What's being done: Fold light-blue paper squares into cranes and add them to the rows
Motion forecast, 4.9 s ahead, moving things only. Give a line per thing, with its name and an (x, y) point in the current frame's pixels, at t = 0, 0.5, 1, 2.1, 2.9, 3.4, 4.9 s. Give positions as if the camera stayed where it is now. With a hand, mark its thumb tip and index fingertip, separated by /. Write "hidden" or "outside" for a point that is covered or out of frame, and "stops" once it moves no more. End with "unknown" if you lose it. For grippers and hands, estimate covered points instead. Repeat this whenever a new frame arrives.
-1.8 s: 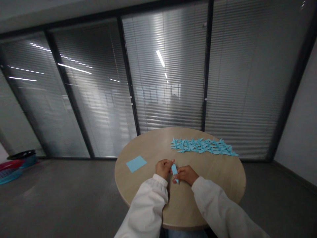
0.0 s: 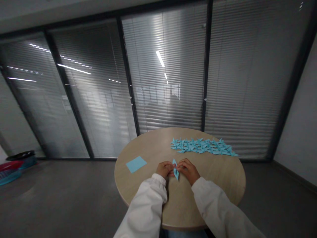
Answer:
right hand: (178, 168)/(177, 169) (178, 166)/(179, 166) (180, 165)/(181, 165) (179, 166)/(183, 164) (178, 168)/(176, 170) (177, 168)/(177, 171) (176, 169)/(178, 175)

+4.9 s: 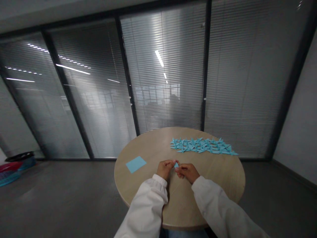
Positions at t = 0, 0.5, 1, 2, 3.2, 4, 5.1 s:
left hand: (176, 161)/(179, 164) (173, 159)/(178, 158) (175, 161)/(177, 156) (175, 161)/(176, 162) (178, 168)/(177, 159) (177, 165)/(177, 162) (178, 163)/(177, 162)
right hand: (176, 168)/(178, 174) (179, 165)/(178, 170) (182, 163)/(181, 169) (180, 163)/(180, 163) (179, 164)/(179, 163) (180, 163)/(180, 161) (178, 166)/(180, 165)

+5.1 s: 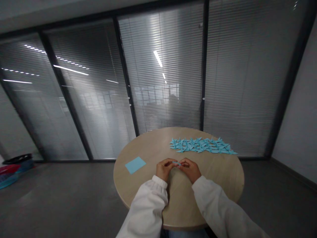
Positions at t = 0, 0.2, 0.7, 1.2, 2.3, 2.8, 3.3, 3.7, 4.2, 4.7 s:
left hand: (177, 164)/(177, 162) (177, 163)/(177, 162) (176, 162)/(177, 162) (174, 162)/(175, 163) (174, 160)/(175, 160) (175, 161)/(176, 164) (175, 161)/(175, 163) (172, 159)/(172, 162) (173, 160)/(171, 162) (170, 158)/(171, 161)

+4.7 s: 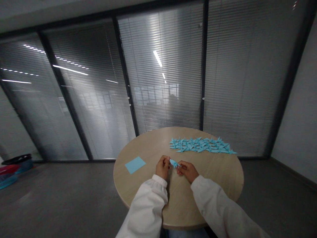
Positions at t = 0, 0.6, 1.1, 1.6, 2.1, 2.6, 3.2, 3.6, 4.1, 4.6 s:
right hand: (177, 167)/(177, 170) (177, 166)/(178, 168) (178, 165)/(178, 169) (178, 166)/(177, 169) (178, 166)/(178, 170) (179, 165)/(178, 169) (181, 163)/(181, 165) (183, 162)/(183, 165) (182, 161)/(180, 159) (179, 166)/(178, 165)

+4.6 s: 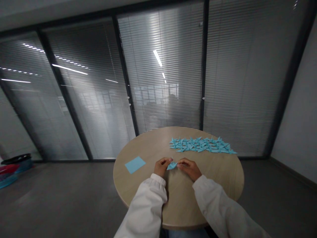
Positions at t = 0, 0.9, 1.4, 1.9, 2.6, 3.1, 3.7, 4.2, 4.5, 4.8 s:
left hand: (172, 160)/(173, 161) (174, 161)/(174, 164) (178, 166)/(177, 168) (179, 167)/(177, 168) (177, 165)/(177, 166) stops

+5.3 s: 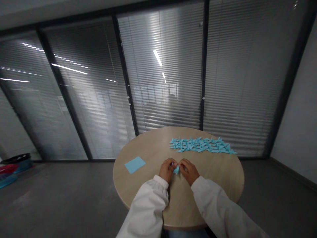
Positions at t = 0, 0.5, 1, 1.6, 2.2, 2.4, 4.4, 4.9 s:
light-blue folded paper crane: (176, 170) (175, 161) (177, 164) (177, 163) (176, 159) (175, 158) (174, 151) (173, 151)
left hand: (177, 164)/(177, 166) (176, 165)/(170, 159) (175, 163)/(172, 160) (174, 163)/(171, 159) (170, 160)/(169, 158) (169, 159)/(167, 157) (162, 161)/(162, 160) unknown
right hand: (180, 165)/(179, 168) (182, 162)/(180, 162) (180, 163)/(180, 164) (182, 164)/(180, 163) (184, 161)/(184, 161) unknown

